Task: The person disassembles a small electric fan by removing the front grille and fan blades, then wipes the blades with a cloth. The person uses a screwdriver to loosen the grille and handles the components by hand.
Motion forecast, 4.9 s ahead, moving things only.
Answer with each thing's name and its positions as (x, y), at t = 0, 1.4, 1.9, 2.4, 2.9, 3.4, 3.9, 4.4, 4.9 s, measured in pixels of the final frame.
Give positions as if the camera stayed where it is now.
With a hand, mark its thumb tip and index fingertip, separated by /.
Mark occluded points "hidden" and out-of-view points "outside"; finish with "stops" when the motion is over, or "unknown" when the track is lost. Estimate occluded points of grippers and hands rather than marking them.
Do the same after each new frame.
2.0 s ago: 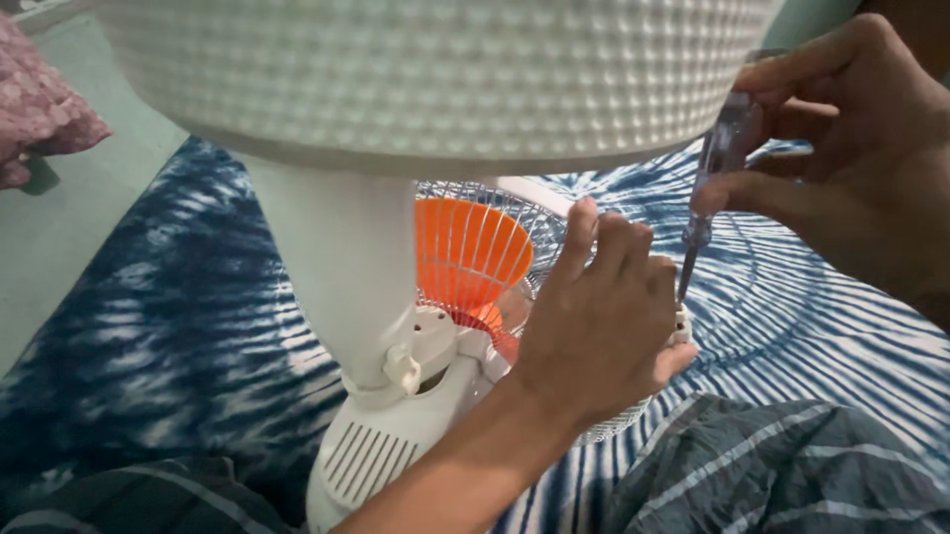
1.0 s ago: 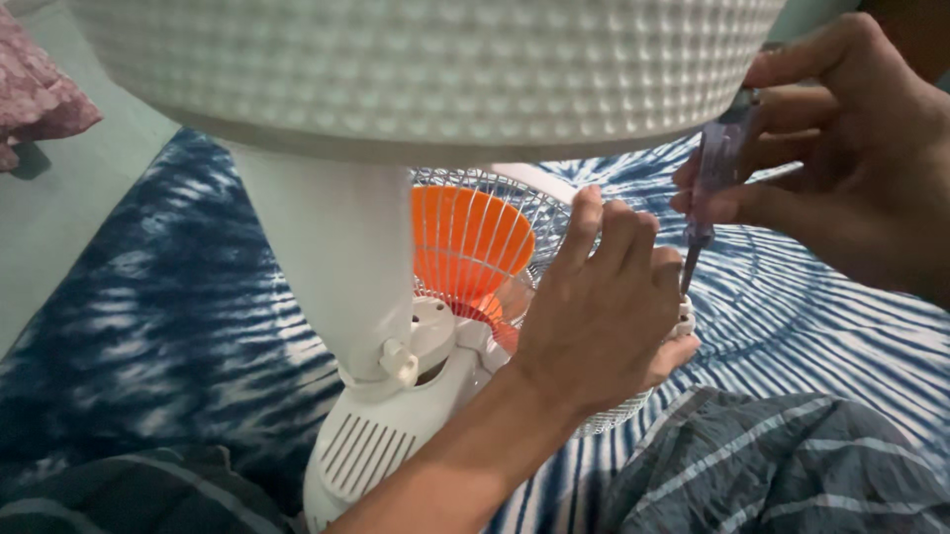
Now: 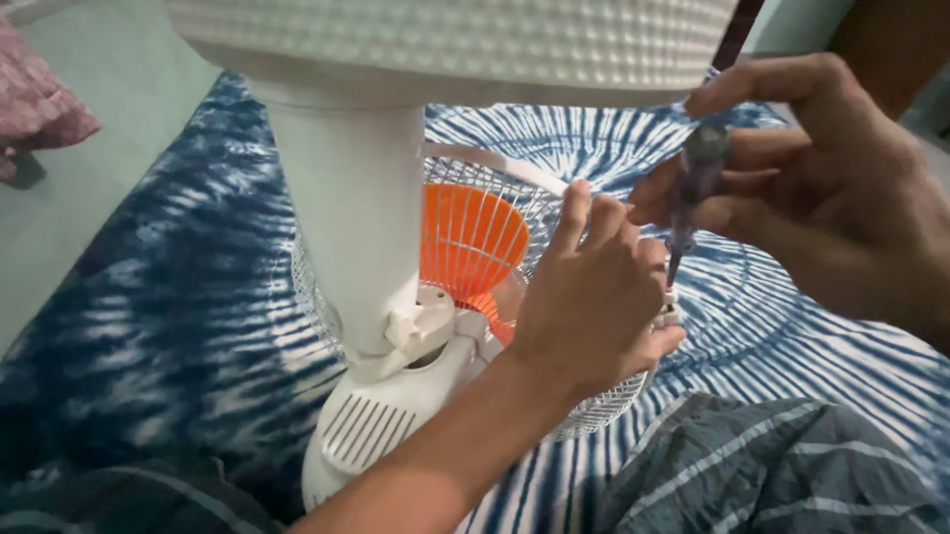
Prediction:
white and orange table fan: (389, 300) (382, 304) (382, 313) (379, 313) (376, 310) (384, 313) stops
right hand: (713, 201)/(702, 112) (717, 153)/(710, 75) (712, 162)/(725, 85) (715, 176)/(717, 100) (712, 160)/(715, 94) (725, 140)/(713, 89) (723, 154)/(719, 101) (702, 158)/(716, 79) (717, 152)/(711, 75)

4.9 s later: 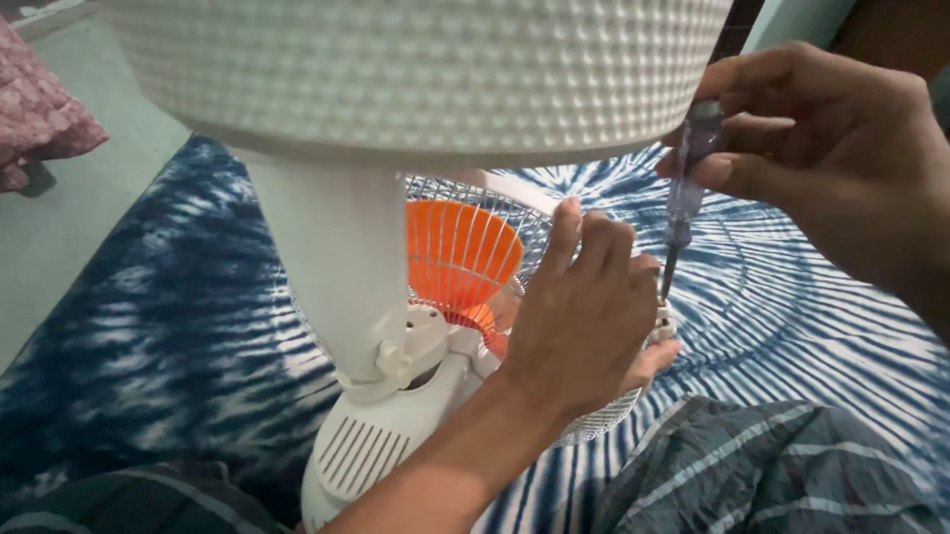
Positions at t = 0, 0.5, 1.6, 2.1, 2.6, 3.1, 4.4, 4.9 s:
clear-handled screwdriver: (687, 193) (686, 192) (690, 185) (690, 190) (683, 192) (710, 183) (687, 190) (683, 189)
right hand: (705, 164)/(697, 91) (701, 176)/(702, 94) (691, 181)/(698, 98) (703, 172)/(721, 90) (708, 186)/(712, 102) (705, 175)/(733, 87) (713, 157)/(700, 105) (717, 145)/(713, 95)

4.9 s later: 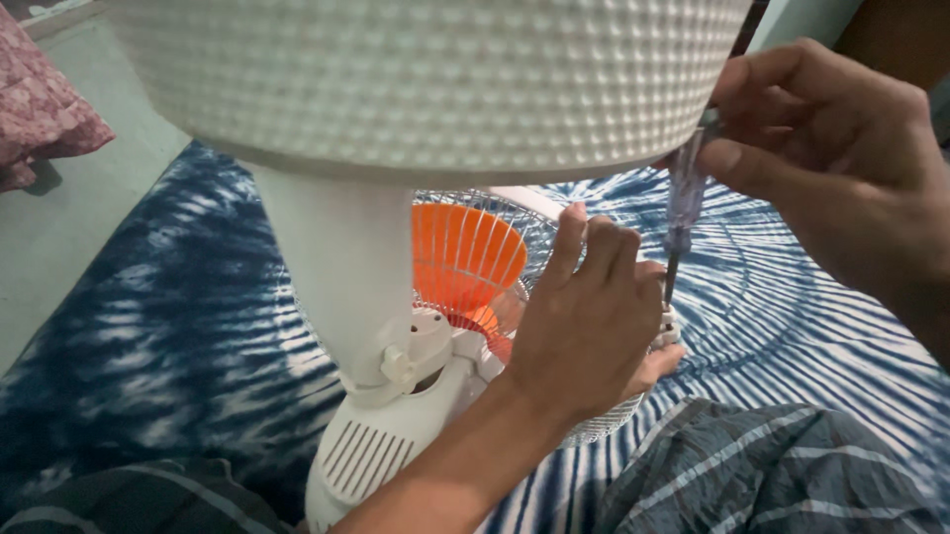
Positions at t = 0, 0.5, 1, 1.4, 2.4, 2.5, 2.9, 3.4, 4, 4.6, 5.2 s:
clear-handled screwdriver: (684, 200) (699, 203) (690, 199) (695, 200) (701, 197) (703, 192) (695, 193) (694, 194) (782, 242) hidden hidden
white and orange table fan: (386, 328) (383, 329) (382, 327) (383, 328) (390, 337) (391, 337) (392, 338) (391, 338) (373, 342) (321, 356) (329, 370)
round wire front grille: hidden hidden hidden hidden hidden hidden hidden hidden hidden (499, 343) (506, 291)
orange three-blade propeller: (468, 288) (466, 290) (464, 290) (466, 290) (468, 290) (468, 289) (469, 289) (469, 290) (454, 296) (384, 275) (492, 305)
left hand: (677, 356)/(636, 287) (677, 357)/(635, 282) (672, 357)/(632, 281) (671, 357)/(634, 282) (675, 352)/(628, 294) (674, 350)/(628, 292) (677, 348)/(629, 281) (678, 348)/(629, 279) (683, 348)/(604, 271) (607, 269)/(556, 240) (508, 189)/(466, 180)
right hand: (719, 158)/(714, 109) (703, 172)/(712, 119) (714, 160)/(709, 123) (712, 148)/(719, 110) (708, 149)/(727, 102) (712, 139)/(731, 93) (716, 139)/(723, 99) (719, 139)/(722, 99) (790, 204)/(766, 203) (599, 321)/(608, 345) (538, 225)/(563, 231)

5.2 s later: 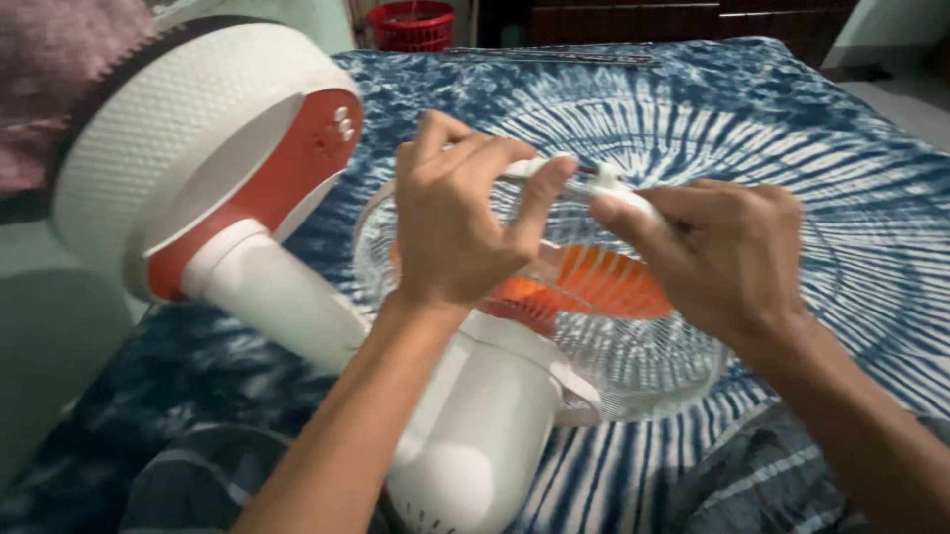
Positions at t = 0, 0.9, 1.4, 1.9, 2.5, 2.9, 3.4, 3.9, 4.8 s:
white and orange table fan: (393, 349) (464, 381) (467, 380) (474, 389) (470, 391) (476, 388) (471, 380) (471, 375) (467, 383)
round wire front grille: (572, 274) (602, 250) (592, 245) (599, 238) (595, 258) (593, 254) (591, 235) (604, 217) (687, 221)
orange three-blade propeller: (557, 289) (553, 284) (554, 279) (573, 290) (570, 300) (572, 296) (567, 284) (571, 276) (560, 289)
left hand: (581, 167)/(533, 158) (463, 194)/(448, 220) (457, 178)/(441, 211) (463, 152)/(462, 184) (560, 175)/(547, 198) (551, 172)/(540, 198) (538, 161)/(538, 152) (547, 139)/(534, 104) (524, 184)/(495, 239)
right hand: (608, 205)/(632, 212) (650, 217)/(657, 176) (659, 166)/(660, 155) (711, 199)/(706, 180) (572, 202)/(599, 188) (579, 193)/(604, 189) (578, 189)/(580, 168) (636, 134)/(644, 126) (839, 214)/(851, 242)

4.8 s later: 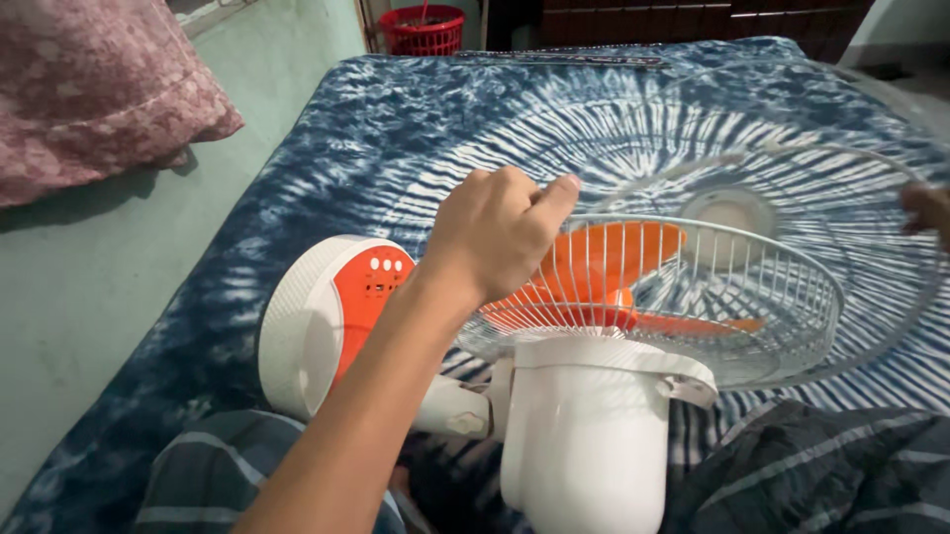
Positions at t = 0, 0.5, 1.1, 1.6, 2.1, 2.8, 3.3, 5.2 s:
white and orange table fan: (502, 383) (512, 368) (532, 330) (538, 339) (526, 342) (590, 239) (565, 255) (596, 255)
round wire front grille: (735, 230) (842, 297) outside stops
orange three-blade propeller: (597, 294) (601, 270) (590, 226) (598, 237) (593, 243) (504, 120) (503, 194) (563, 176)
left hand: (565, 189)/(532, 243) (554, 153)/(527, 218) (527, 104)/(509, 145) (548, 127)/(527, 167) (540, 146)/(524, 201) (421, 208)/(475, 274) (745, 382)/(704, 289) (624, 220)/(636, 145)

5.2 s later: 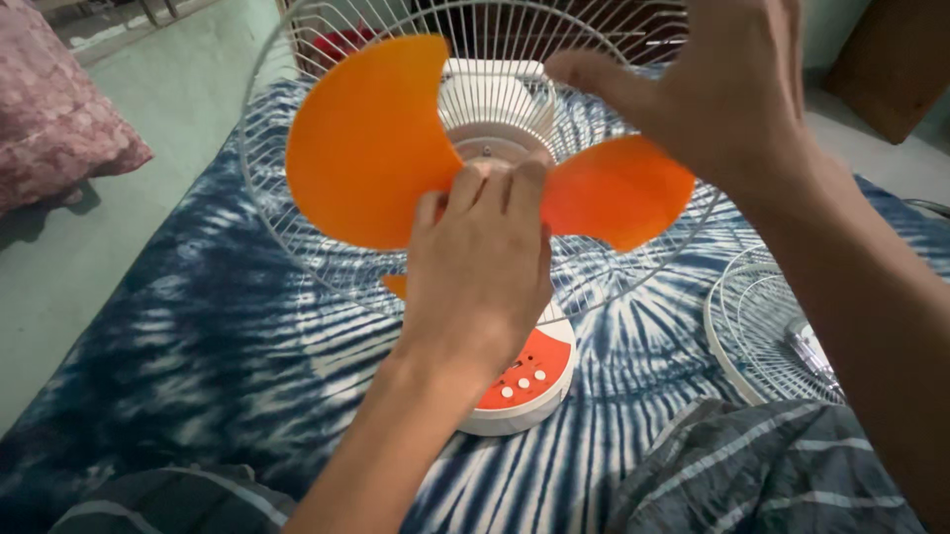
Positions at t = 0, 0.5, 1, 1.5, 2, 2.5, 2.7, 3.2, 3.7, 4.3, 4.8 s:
white and orange table fan: (512, 267) (511, 267) (517, 268) (519, 264) (500, 272) (485, 286) (484, 285) (480, 279) (483, 284) (495, 286) (477, 269)
orange three-blade propeller: (475, 193) (473, 193) (479, 199) (475, 201) (474, 203) (478, 216) (474, 222) (478, 230) (479, 239) (527, 233) (518, 227)
left hand: (536, 231)/(539, 160) (519, 212)/(536, 193) (512, 219)/(534, 199) (510, 223)/(534, 195) (509, 230)/(521, 192) (474, 203)/(449, 188) (443, 215)/(442, 227) (438, 220)/(444, 239) (424, 251)/(453, 261) (492, 302)/(482, 279) (498, 492)/(481, 437)

